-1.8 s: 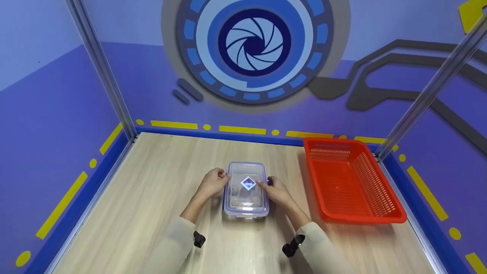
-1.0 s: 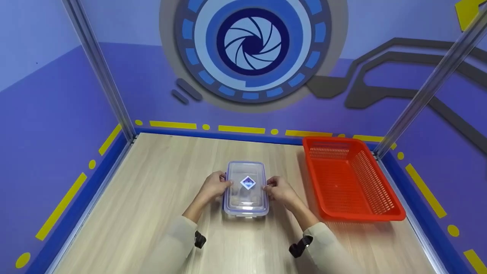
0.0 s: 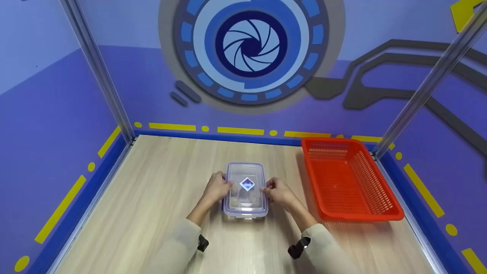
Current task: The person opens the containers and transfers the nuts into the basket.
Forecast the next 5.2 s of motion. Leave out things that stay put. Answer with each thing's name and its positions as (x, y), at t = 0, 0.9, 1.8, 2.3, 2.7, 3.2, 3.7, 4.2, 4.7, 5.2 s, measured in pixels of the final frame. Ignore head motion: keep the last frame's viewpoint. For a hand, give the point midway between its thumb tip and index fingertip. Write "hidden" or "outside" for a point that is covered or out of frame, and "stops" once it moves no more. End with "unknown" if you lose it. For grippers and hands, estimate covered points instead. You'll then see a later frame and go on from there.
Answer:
clear plastic lid with blue rim: (246, 188) (246, 188) (245, 188) (247, 186) (248, 180) (242, 169) (235, 159) (224, 157) (213, 155) (203, 157)
left hand: (232, 183) (232, 183) (232, 183) (232, 180) (232, 175) (226, 163) (220, 155) (207, 153) (191, 147) (183, 149)
right hand: (267, 191) (266, 192) (267, 192) (267, 190) (269, 184) (263, 174) (257, 166) (246, 160) (241, 158) (234, 157)

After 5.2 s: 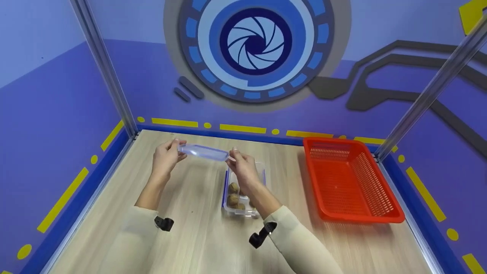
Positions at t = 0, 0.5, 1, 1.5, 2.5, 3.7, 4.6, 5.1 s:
clear plastic lid with blue rim: (204, 153) (197, 163) (190, 169) (185, 175) (185, 188) stops
left hand: (184, 145) (180, 158) (174, 166) (169, 174) (170, 187) (170, 188) (170, 188) (180, 177)
right hand: (235, 154) (224, 168) (215, 176) (209, 184) (208, 194) (207, 197) (205, 194) (203, 190)

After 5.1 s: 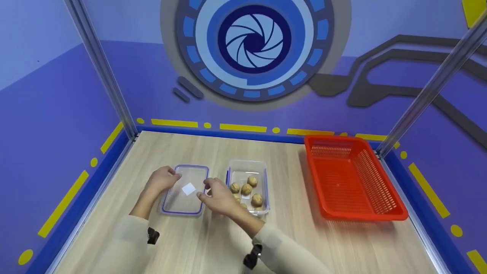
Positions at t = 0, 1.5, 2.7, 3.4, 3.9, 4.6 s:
left hand: (181, 178) (232, 174) stops
right hand: (204, 191) (252, 179) (251, 181) stops

